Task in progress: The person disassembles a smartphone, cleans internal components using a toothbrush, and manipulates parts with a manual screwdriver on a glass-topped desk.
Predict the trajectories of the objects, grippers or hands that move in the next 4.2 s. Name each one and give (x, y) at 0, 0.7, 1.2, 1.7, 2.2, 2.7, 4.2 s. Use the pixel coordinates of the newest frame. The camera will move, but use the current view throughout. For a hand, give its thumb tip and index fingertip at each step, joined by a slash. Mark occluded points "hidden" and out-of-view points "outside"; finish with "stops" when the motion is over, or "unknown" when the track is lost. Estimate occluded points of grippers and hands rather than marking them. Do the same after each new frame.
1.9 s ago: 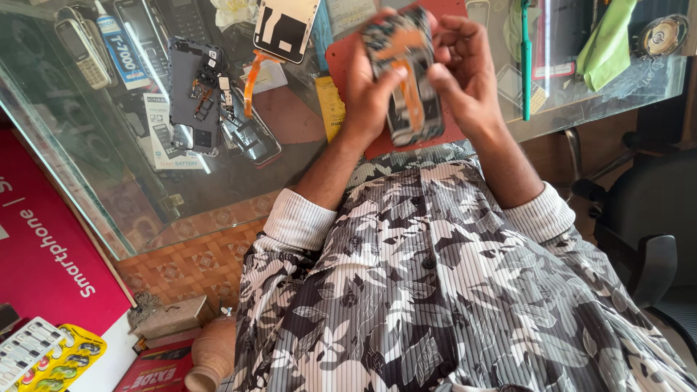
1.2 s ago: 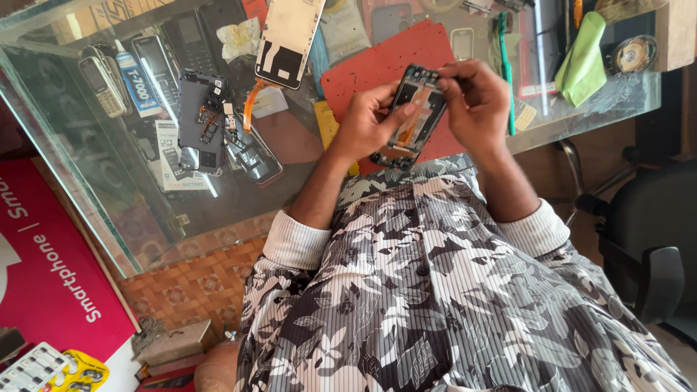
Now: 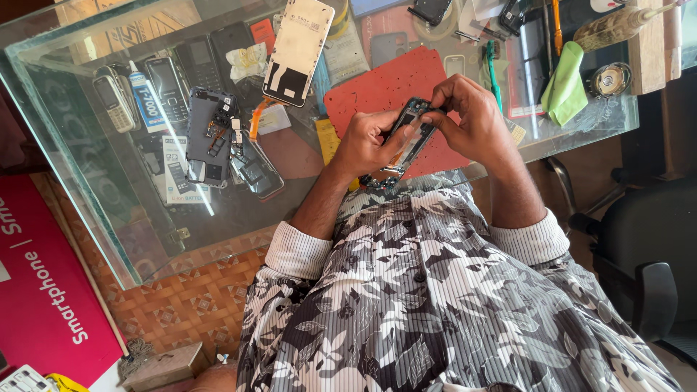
opened smartphone frame with orange flex cable: (401, 145) (400, 141) (400, 143) (398, 140) (407, 135) (393, 128) (384, 135)
left hand: (410, 129)/(416, 121) (404, 118)/(410, 108) (407, 124)/(411, 120) (401, 121)/(406, 114) (414, 116)/(420, 110) (402, 109)/(410, 99) (412, 96)/(395, 108)
right hand: (425, 117)/(438, 104) (421, 108)/(426, 100) (424, 114)/(431, 107) (421, 109)/(428, 104) (424, 107)/(430, 98) (424, 107)/(421, 90) (419, 110)/(425, 108)

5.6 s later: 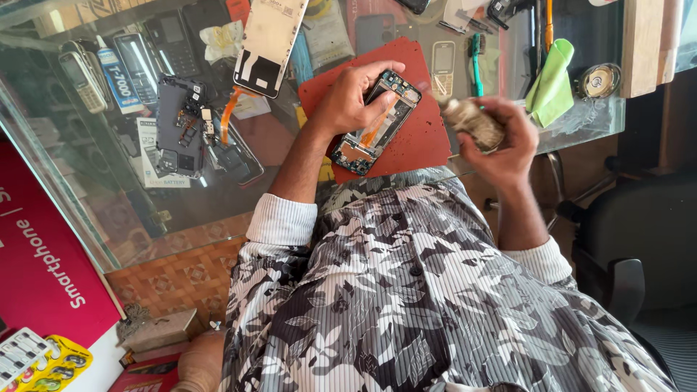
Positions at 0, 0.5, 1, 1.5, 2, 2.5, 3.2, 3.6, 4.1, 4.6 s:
grimy squeeze bottle with nozzle: (474, 123) (471, 134) (466, 134) (471, 133) (466, 129) (504, 109) (619, 21) stops
green toothbrush: (478, 78) (478, 78) (478, 78) (478, 78) (478, 78) (478, 78) (478, 78) (494, 83) (436, 111) (436, 113)
left hand: (392, 96)/(402, 66) (393, 98)/(404, 69) (395, 97)/(407, 70) (394, 98)/(406, 72) (395, 98)/(406, 75) (395, 96)/(404, 71) (394, 95)/(399, 60) (398, 92)/(398, 62) (389, 115)/(393, 100) (385, 114)/(391, 99)
right hand: (461, 131)/(483, 100) (457, 141)/(475, 113) (453, 141)/(470, 114) (456, 139)/(477, 115) (455, 139)/(471, 112) (494, 117)/(525, 102) (578, 51)/(585, 46) (496, 92)/(503, 82) (447, 125)/(430, 101) (445, 127)/(427, 103)

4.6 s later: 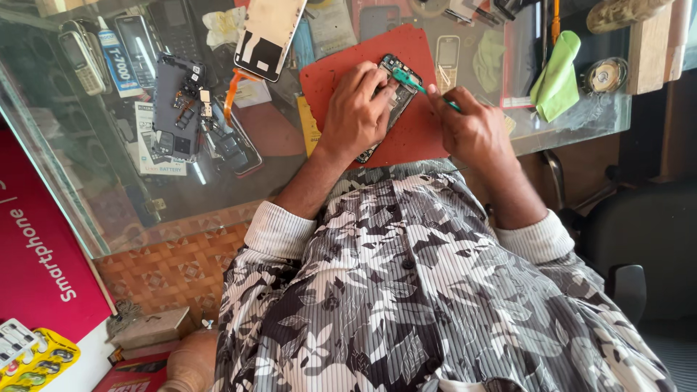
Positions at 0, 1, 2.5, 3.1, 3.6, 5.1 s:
left hand: (387, 100)/(393, 85) (383, 100)/(390, 85) (382, 102)/(388, 87) (381, 100)/(387, 83) (378, 101)/(390, 70) (383, 103)/(390, 84)

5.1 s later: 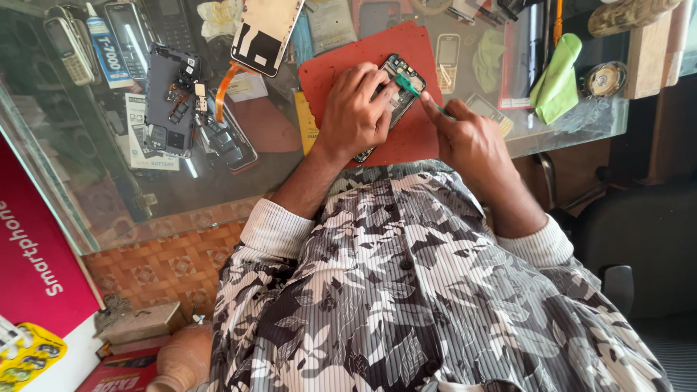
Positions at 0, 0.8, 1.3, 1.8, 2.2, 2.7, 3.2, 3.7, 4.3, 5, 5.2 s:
green toothbrush: (435, 105) (482, 68) (456, 69) (456, 66) (437, 93) (435, 101) (422, 102) (429, 106) (421, 99) (428, 88) (440, 106)
left hand: (384, 104)/(392, 86) (387, 105)/(397, 80) (410, 114)/(392, 80) stops
right hand: (440, 126)/(422, 95) (470, 113)/(495, 63) (448, 92)/(450, 86) (443, 77)/(462, 58) (446, 109)/(436, 84) (434, 113)/(424, 96) (426, 112)/(412, 94) (434, 118)/(420, 99) (428, 113)/(414, 92) (432, 104)/(419, 81) (447, 121)/(433, 100)

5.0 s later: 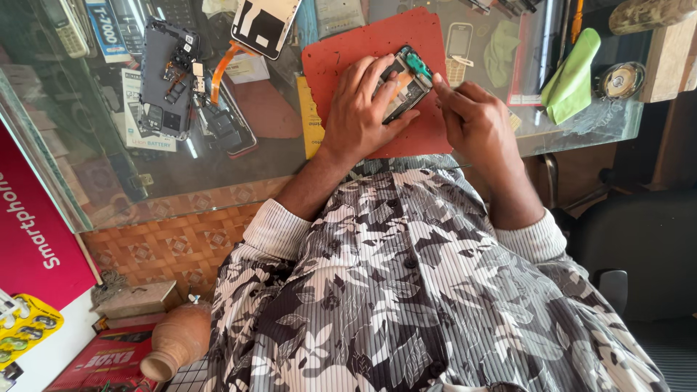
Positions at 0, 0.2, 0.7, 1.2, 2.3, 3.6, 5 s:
green toothbrush: (441, 85) (451, 103) (455, 108) (439, 90) (448, 105) (443, 83) (444, 91)
right hand: (444, 101)/(432, 77) (458, 120)/(445, 98) (462, 122)/(446, 104) (442, 105)/(429, 86) (458, 124)/(442, 102) (444, 104)/(432, 79) (443, 108)/(432, 82)

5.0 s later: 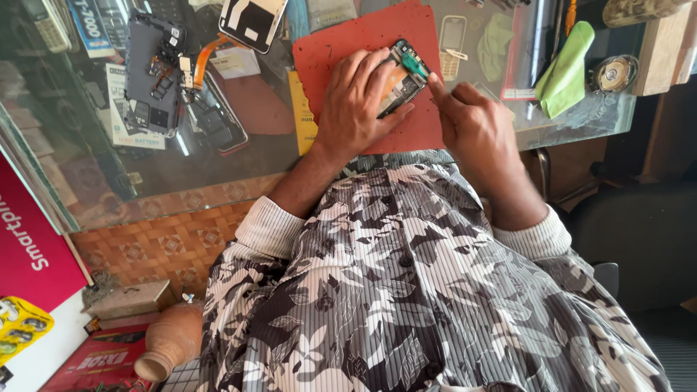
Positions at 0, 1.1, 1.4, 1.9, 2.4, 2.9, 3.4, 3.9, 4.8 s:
opened smartphone frame with orange flex cable: (388, 87) (378, 88) (373, 90) (389, 87) (419, 111) (430, 112) (425, 107) (404, 105) (398, 115)
grimy squeeze bottle with nozzle: (640, 8) (640, 8) (640, 8) (640, 8) (640, 8) (640, 8) (640, 8) (640, 8) (666, 10)
green toothbrush: (439, 86) (486, 88) (482, 88) (524, 41) stops
left hand: (412, 105)/(388, 61) (411, 101)/(399, 62) (393, 92)/(395, 68) (407, 106)/(383, 30) (416, 128)/(417, 95) (419, 121)/(417, 105) (420, 116)/(416, 98) (407, 105)/(404, 72) (405, 119)/(399, 107)
right hand: (438, 104)/(427, 77) (482, 98)/(480, 72) (478, 99)/(474, 75) (443, 81)/(467, 42) (426, 114)/(431, 102) (431, 115)/(441, 103) (433, 106)/(442, 88) (432, 113)/(447, 89) (642, 12)/outside

